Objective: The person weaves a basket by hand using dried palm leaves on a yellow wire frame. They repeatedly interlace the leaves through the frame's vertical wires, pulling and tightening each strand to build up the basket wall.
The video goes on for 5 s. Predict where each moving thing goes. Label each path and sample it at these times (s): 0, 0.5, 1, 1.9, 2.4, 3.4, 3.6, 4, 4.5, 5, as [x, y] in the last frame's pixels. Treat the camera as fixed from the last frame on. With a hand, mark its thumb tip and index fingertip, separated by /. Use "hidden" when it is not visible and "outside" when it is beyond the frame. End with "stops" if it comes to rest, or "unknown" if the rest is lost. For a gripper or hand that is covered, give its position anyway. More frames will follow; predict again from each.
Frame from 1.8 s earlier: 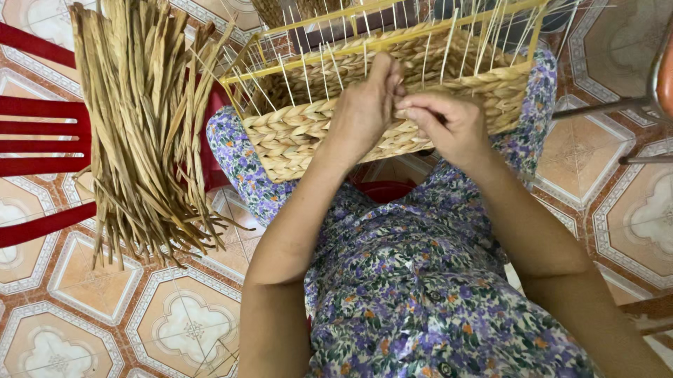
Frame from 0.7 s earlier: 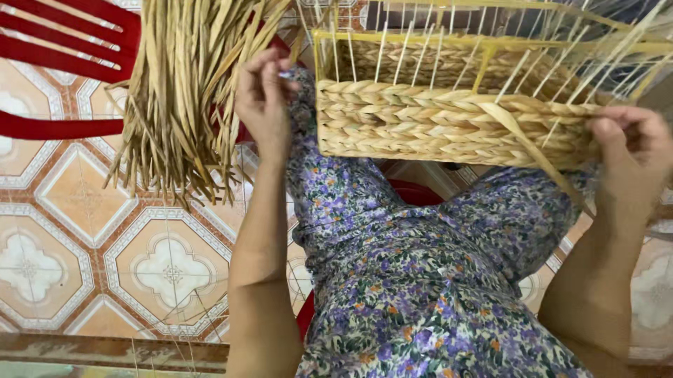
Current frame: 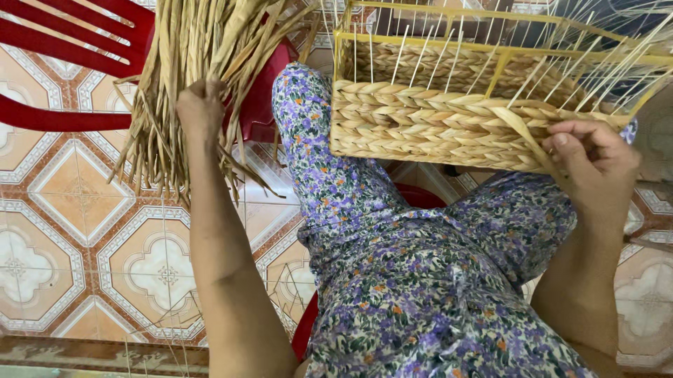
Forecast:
woven basket on yellow wire frame: [478, 100] [493, 99] [506, 98] [474, 95] [469, 94] [476, 95] [474, 95] [476, 93] [471, 95] [477, 96]
long dried palm leaf strand: [237, 47] [513, 110] outside [638, 135] [638, 132] [620, 186] [583, 172] [586, 162] [648, 151] [624, 71]
short dried palm leaf strand: [536, 150] [536, 150] [536, 150] [536, 150] [520, 128] [580, 72] [644, 94] [603, 109] [654, 114] [628, 118]
left hand: [213, 75]/[223, 86] [399, 183]/[406, 187] [451, 167]/[463, 148] [483, 114]/[481, 110] [487, 86]/[485, 88] [497, 95]/[497, 99] [501, 95]/[508, 100] [492, 81]/[493, 80] [505, 110]/[521, 105] [515, 101]/[507, 99]
right hand: [561, 137]/[557, 133] [568, 107]/[569, 64] outside/[672, 143] [502, 107]/[502, 92] [505, 144]/[526, 133] [517, 114]/[511, 113] [572, 115]/[591, 100] [585, 121]/[602, 110] [527, 118]/[526, 131] [554, 135]/[552, 132]

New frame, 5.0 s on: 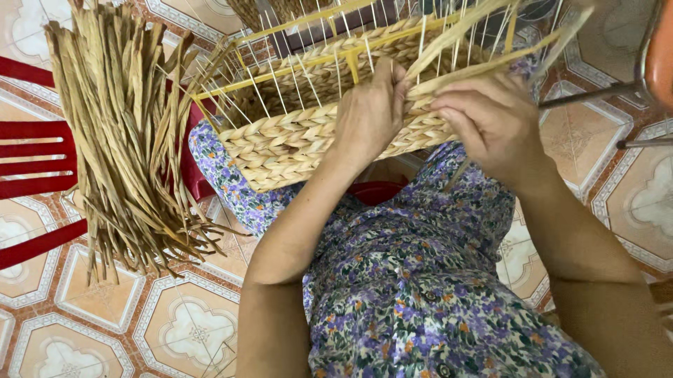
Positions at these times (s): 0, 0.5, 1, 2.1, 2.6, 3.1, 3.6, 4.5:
long dried palm leaf strand: [484, 13] [460, 18] [500, 73] [516, 92] [521, 119] [500, 97] [521, 63] [499, 54]
short dried palm leaf strand: [484, 68] [458, 105] [475, 123] [476, 60] [506, 47] [475, 76] [476, 88] [477, 110]
left hand: [403, 77]/[397, 78] [403, 80]/[403, 80] [413, 77]/[423, 78] [426, 78]/[419, 81] [419, 70]/[423, 72] [415, 66]/[421, 63] [447, 80]/[443, 69] [432, 63]/[440, 58]
right hand: [438, 103]/[435, 101] [457, 59]/[451, 62] [492, 82]/[504, 73] [464, 87]/[464, 81] [437, 74]/[433, 81] [486, 76]/[504, 70] [496, 89]/[494, 79] [487, 75]/[501, 40]

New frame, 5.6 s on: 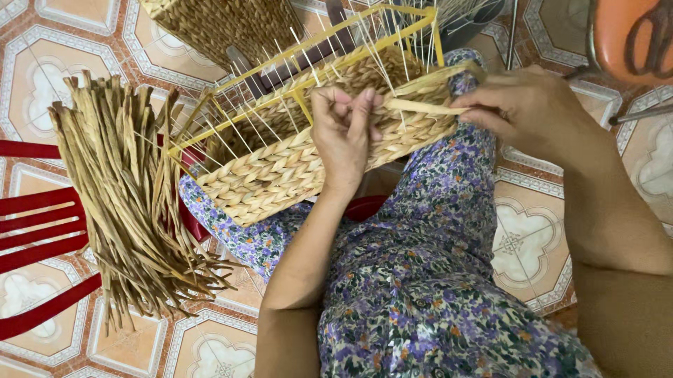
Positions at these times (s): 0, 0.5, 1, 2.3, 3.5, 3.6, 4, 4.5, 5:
long dried palm leaf strand: [457, 69] [457, 72] [467, 96] [487, 71] [481, 62] [475, 72] [474, 65] [476, 87] [477, 105]
short dried palm leaf strand: [426, 107] [436, 101] [426, 49] hidden [468, 116] [468, 113] [457, 107] [449, 39] [468, 38]
left hand: [368, 91]/[353, 96] [397, 97]/[390, 71] [397, 85]/[397, 83] [438, 85]/[434, 76] [424, 62]/[430, 66] [411, 54]/[417, 60] [435, 67]/[426, 59] [444, 79]/[432, 80] [433, 70]/[430, 56]
right hand: [464, 122]/[459, 107] [479, 105]/[471, 94] [414, 76]/[413, 56] [490, 75]/[486, 63] [495, 61]/[498, 57] [482, 72]/[485, 72] [472, 119]/[476, 96] [423, 40]/[442, 10] [447, 37]/[436, 17]

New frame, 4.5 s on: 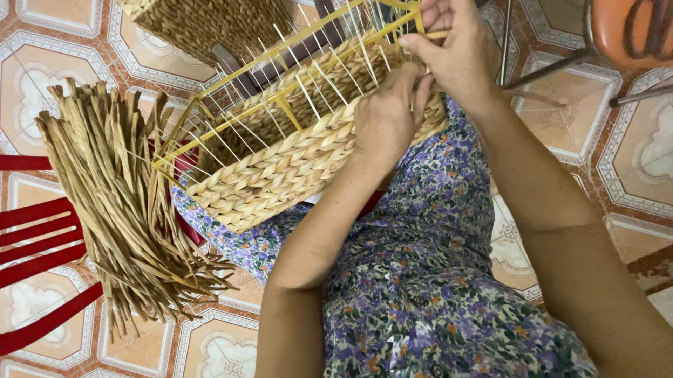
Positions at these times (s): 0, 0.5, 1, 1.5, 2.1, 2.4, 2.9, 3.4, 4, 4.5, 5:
woven basket on yellow wire frame: [302, 121] [305, 120] [306, 119] [301, 121] [357, 93] [345, 125] [309, 149] [295, 162] [286, 160] [293, 156] [289, 168]
long dried palm leaf strand: [464, 84] [466, 102] [476, 110] [505, 12] [382, 103] [208, 232] [284, 218] [286, 241] [283, 202] [302, 222] [301, 270]
short dried palm leaf strand: [436, 36] [455, 35] [475, 33] [435, 69] [362, 134] [314, 177] [276, 219] [284, 237] [284, 237] [274, 250] [268, 200]
left hand: [432, 78]/[420, 78] [421, 68]/[418, 53] [425, 73]/[427, 62] [436, 57]/[420, 43] unknown
right hand: [410, 38]/[428, 7] [434, 33]/[423, 13] [478, 52]/[455, 57] [432, 44]/[434, 40] [502, 26]/[474, 2] [453, 108]/[463, 43] [413, 143]/[432, 99] [314, 197]/[290, 191] [278, 232]/[262, 226] [306, 188]/[310, 174] [296, 180]/[272, 171]

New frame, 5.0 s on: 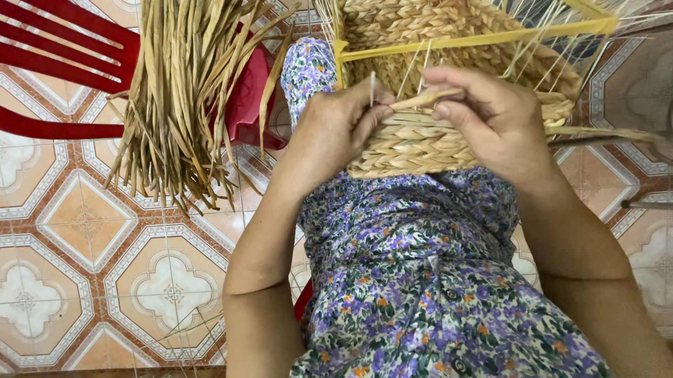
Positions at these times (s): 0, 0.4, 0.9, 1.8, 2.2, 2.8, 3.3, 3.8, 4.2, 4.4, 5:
woven basket on yellow wire frame: [452, 84] [448, 80] [448, 78] [455, 75] [457, 76] [457, 76] [457, 76] [437, 79] [459, 79] stops
long dried palm leaf strand: [547, 131] [478, 136] [406, 141] [436, 140] stops
golden dried palm leaf strand: hidden hidden hidden [260, 89] [331, 107] [463, 92] [568, 183] [547, 158] [530, 138] [542, 122] [530, 110]
short dried palm leaf strand: [426, 99] [400, 71] [409, 85] [414, 93] stops
left hand: [391, 108]/[389, 99] [379, 92]/[374, 91] [411, 96]/[412, 89] [258, 93]/[251, 97] [316, 203]/[302, 177] [367, 232]/[375, 225] [370, 201]/[381, 177] [362, 172]/[365, 154] [419, 158]/[416, 153] [396, 136]/[395, 122] [385, 118]/[381, 113]
right hand: [441, 102]/[431, 79] [393, 117]/[392, 114] [439, 98]/[453, 92] [526, 121]/[528, 118] [369, 185]/[343, 147] [525, 35]/[460, 14] [588, 85]/[559, 72] [516, 154]/[531, 125] [421, 178]/[432, 151] [429, 137]/[437, 130] [410, 107]/[417, 87]

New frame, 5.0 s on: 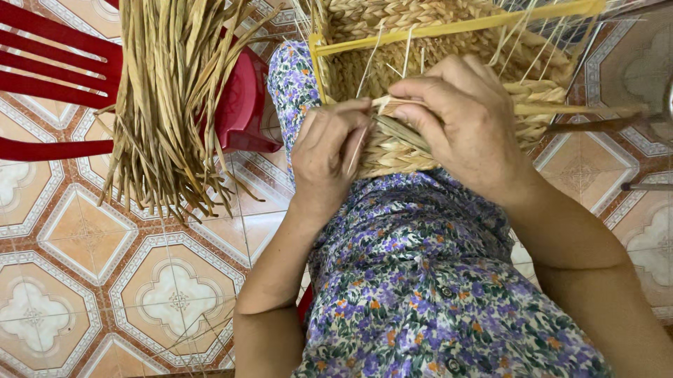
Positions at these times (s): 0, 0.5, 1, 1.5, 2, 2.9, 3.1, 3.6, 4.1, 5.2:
long dried palm leaf strand: [405, 134] [405, 134] [407, 149] [498, 97] [527, 143] [507, 91] [535, 86] [592, 86] [589, 127] [479, 144]
golden dried palm leaf strand: [515, 108] [504, 117] [497, 125] [455, 126] [453, 144] [449, 172] [419, 141] [569, 117] [550, 98] [525, 108]
left hand: [371, 123]/[365, 119] [371, 120]/[362, 117] [373, 102]/[377, 96] [396, 113]/[395, 97] [385, 116]/[384, 105] [380, 87]/[385, 77] [392, 97]/[391, 75] [432, 120]/[431, 97] [412, 114]/[412, 100] [410, 104]/[408, 78]
right hand: [395, 112]/[400, 91] [377, 109]/[389, 98] [418, 173]/[431, 150] [450, 119]/[452, 108] [403, 110]/[411, 101] [468, 117]/[498, 92] [417, 166]/[442, 103] [449, 117]/[453, 110] [442, 100]/[444, 84] [473, 134]/[492, 118]

